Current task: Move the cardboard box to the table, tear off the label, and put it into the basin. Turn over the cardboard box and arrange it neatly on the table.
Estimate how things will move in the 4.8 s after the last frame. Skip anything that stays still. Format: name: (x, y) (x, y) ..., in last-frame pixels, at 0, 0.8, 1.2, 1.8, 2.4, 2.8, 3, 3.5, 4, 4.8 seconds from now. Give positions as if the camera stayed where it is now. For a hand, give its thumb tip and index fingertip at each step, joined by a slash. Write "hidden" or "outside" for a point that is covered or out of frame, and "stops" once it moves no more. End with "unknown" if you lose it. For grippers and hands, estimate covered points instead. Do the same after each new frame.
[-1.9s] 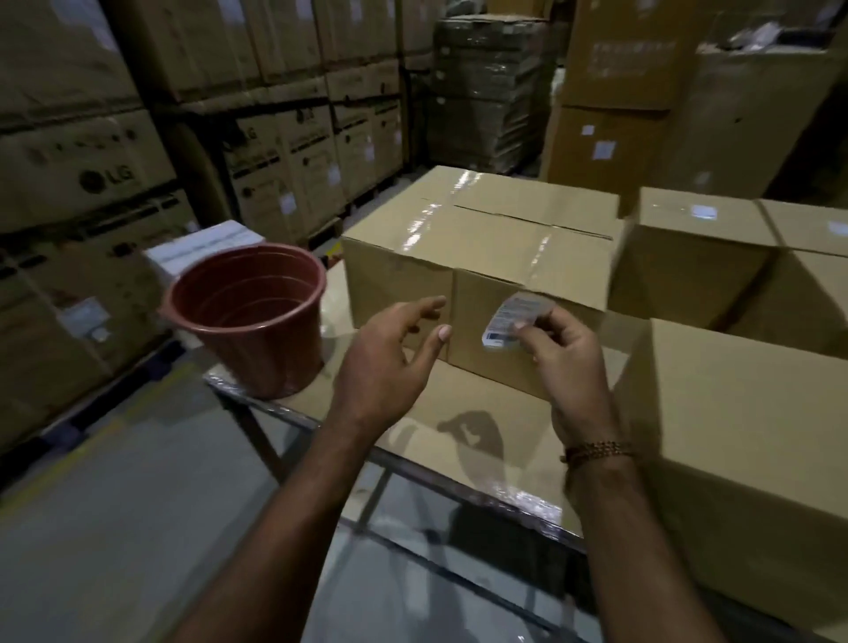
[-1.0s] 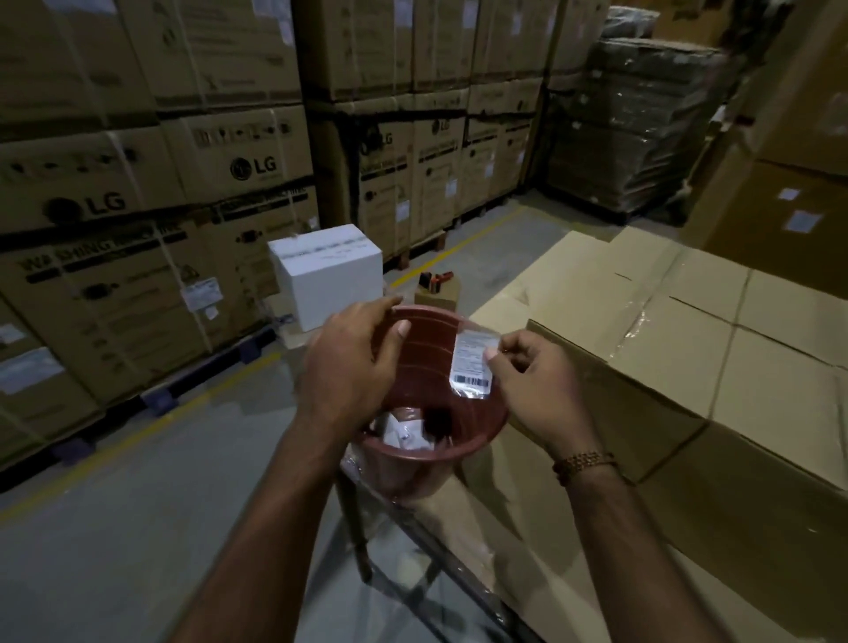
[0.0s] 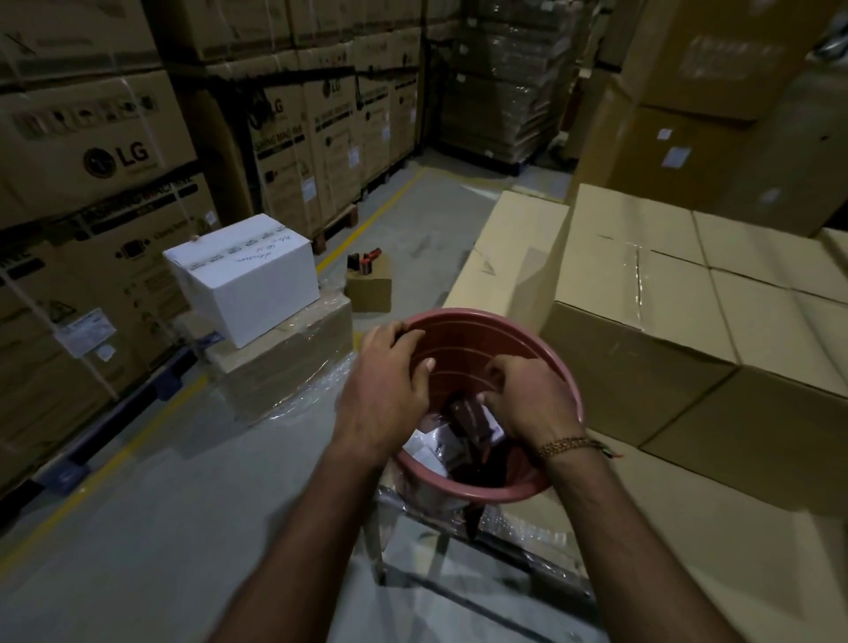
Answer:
white barcode label: (492, 422) (495, 464) hidden hidden hidden hidden hidden hidden hidden hidden
left hand: (427, 355)/(415, 324) (481, 362)/(466, 324) (655, 406)/(639, 355) outside outside outside outside outside outside outside
right hand: (479, 394)/(487, 372) (549, 377)/(547, 370) (736, 424)/(725, 411) outside outside outside outside outside outside outside

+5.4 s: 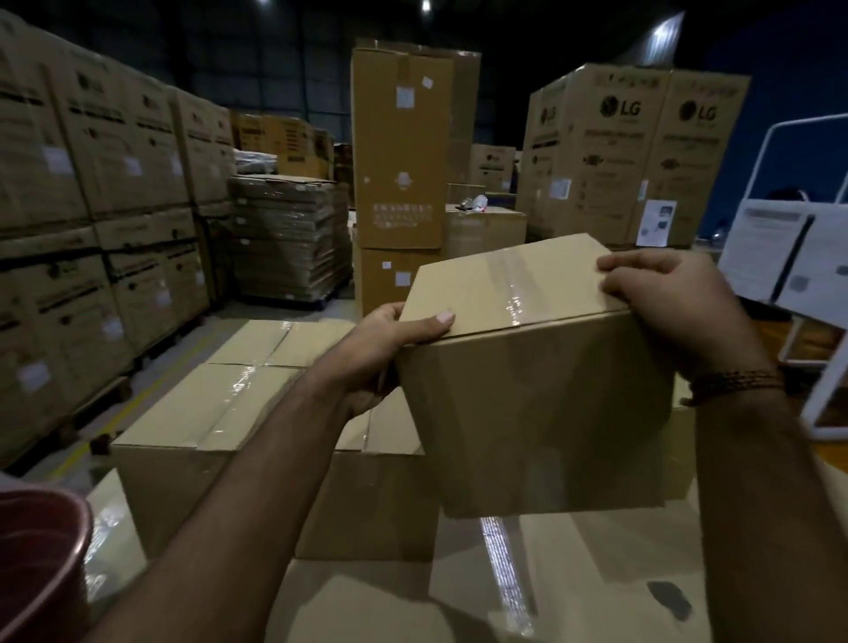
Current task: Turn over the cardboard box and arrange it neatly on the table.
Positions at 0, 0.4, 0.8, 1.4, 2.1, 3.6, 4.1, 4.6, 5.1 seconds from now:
brown taped cardboard box: (537, 378) (429, 305) (284, 267) (236, 269) (266, 296) stops
left hand: (452, 320)/(438, 315) (354, 254)/(347, 239) (218, 217)/(210, 196) (177, 222)/(166, 216) (225, 330)/(217, 324) (227, 363)/(218, 355) (220, 366)/(212, 359) (209, 373)/(207, 399) (209, 371)/(201, 400)
right hand: (608, 271)/(596, 254) (507, 217)/(503, 198) (298, 208)/(347, 182) (244, 247)/(288, 217) (285, 320)/(323, 279) (306, 363)/(329, 340) (314, 381)/(338, 368) (303, 403)/(336, 393) (307, 406)/(336, 394)

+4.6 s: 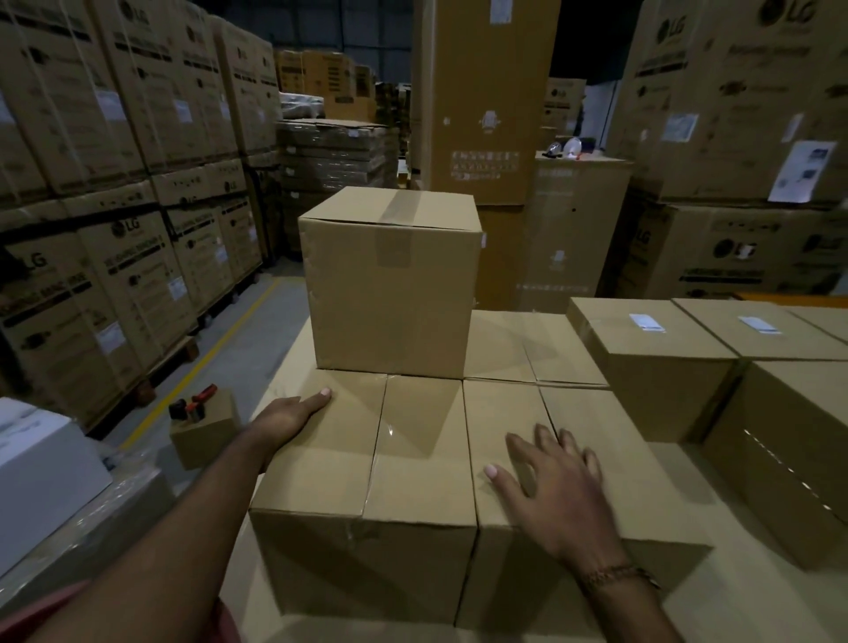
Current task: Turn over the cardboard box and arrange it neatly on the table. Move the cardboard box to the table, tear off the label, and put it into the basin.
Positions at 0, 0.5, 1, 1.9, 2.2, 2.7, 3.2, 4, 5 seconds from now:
brown taped cardboard box: (649, 365) (649, 365) (649, 365) (649, 365) (649, 365) (653, 360) (652, 361) (721, 441) outside
left hand: (332, 388)/(324, 414) (331, 386)/(314, 413) (370, 376)/(327, 353) (728, 382)/(681, 340) (757, 388)/(709, 354) (683, 379)/(643, 341) (657, 361)/(619, 349) (746, 447)/(676, 418) outside
right hand: (490, 460)/(510, 429) (488, 458)/(507, 430) (490, 457)/(505, 434) (767, 424)/(756, 408) (777, 412)/(771, 388) (720, 381)/(716, 342) (721, 379)/(714, 364) (779, 469)/(799, 439) outside

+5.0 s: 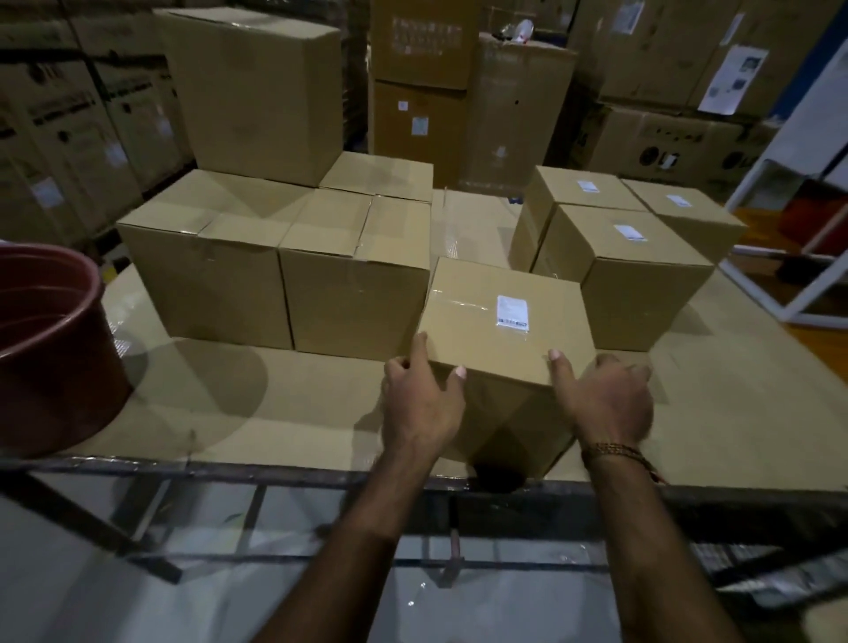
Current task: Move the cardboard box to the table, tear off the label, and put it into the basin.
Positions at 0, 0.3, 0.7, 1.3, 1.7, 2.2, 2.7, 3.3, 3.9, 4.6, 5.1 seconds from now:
brown taped cardboard box: (504, 365) (508, 381) (524, 382) stops
white barcode label: (511, 313) (511, 313) (511, 313) (511, 313) (511, 313) (511, 313) (511, 313) (511, 313) (533, 326) stops
left hand: (458, 365)/(419, 327) (457, 364)/(418, 350) (485, 372)/(449, 346) (544, 332)/(513, 300) stops
right hand: (559, 348)/(594, 373) (580, 359)/(608, 371) (601, 359)/(620, 315) (543, 307)/(546, 304) (543, 311)/(544, 307) (529, 328)/(520, 295) (529, 332)/(527, 303) (534, 306)/(530, 303) (541, 294)/(536, 298) (545, 312)/(546, 300) (556, 298)/(553, 305)

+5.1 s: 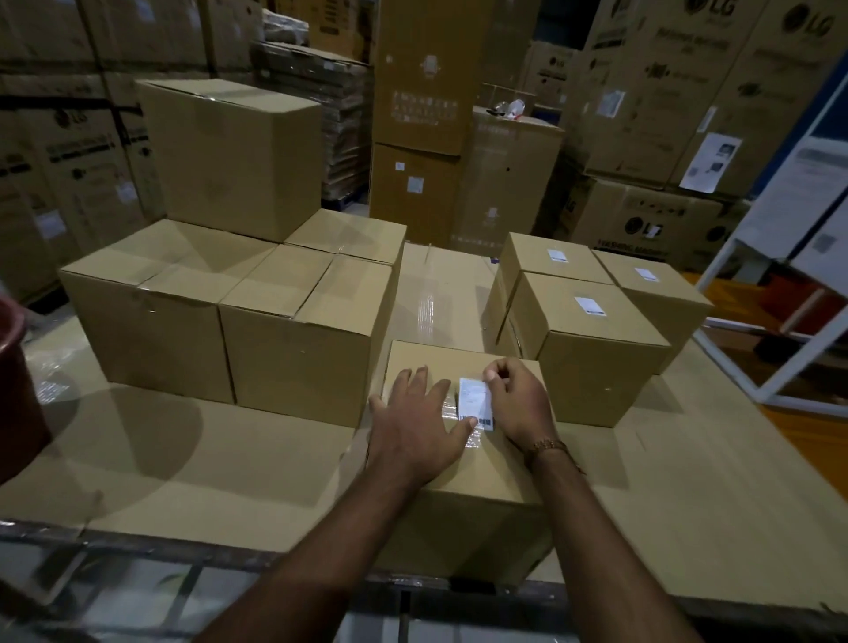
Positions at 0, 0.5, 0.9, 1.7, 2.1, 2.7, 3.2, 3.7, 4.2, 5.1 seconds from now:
white barcode label: (476, 403) (482, 401) (481, 400) (485, 400) (487, 400) (507, 384) (487, 379) (146, 376) outside outside
left hand: (473, 414)/(446, 373) (476, 416)/(448, 374) (472, 437)/(445, 373) (477, 458)/(446, 376) (477, 458)/(447, 377) (475, 458)/(445, 375) (429, 442)/(407, 391) outside outside outside
right hand: (494, 375)/(489, 382) (486, 437)/(503, 385) (484, 424)/(477, 410) (488, 422)/(478, 406) (489, 421)/(479, 406) (505, 408)/(497, 385) (486, 407)/(477, 389) (174, 399)/(153, 394) outside outside

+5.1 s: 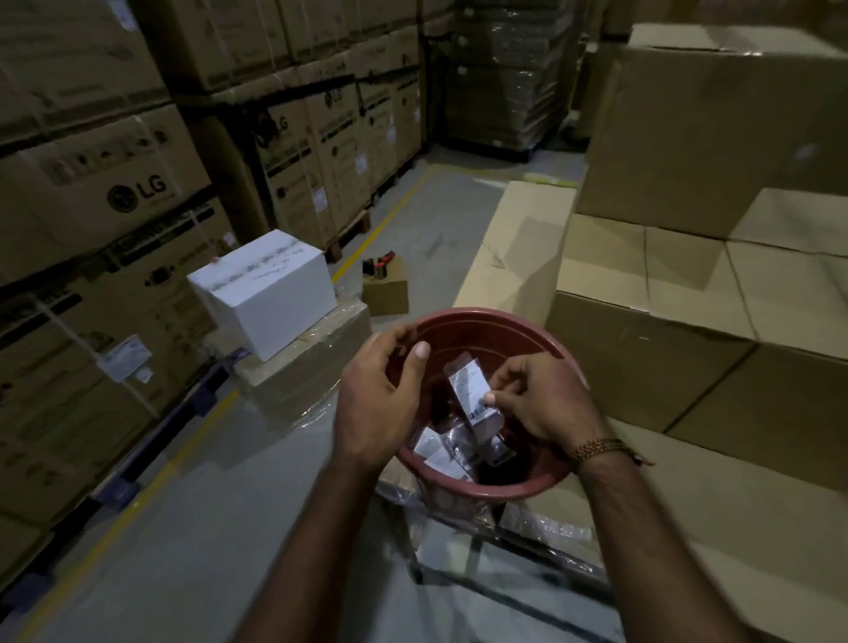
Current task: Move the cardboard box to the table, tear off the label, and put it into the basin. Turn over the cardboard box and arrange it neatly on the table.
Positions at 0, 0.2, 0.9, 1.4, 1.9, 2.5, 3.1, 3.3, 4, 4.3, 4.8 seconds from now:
white barcode label: (473, 394) (460, 397) (469, 439) hidden hidden hidden hidden hidden hidden hidden hidden
left hand: (419, 342)/(419, 322) (411, 342)/(415, 323) (421, 341)/(426, 317) (557, 357)/(557, 324) outside outside outside outside outside outside outside
right hand: (483, 401)/(494, 396) (470, 407)/(485, 404) (502, 379)/(513, 374) (635, 409)/(632, 404) outside outside outside outside outside outside outside

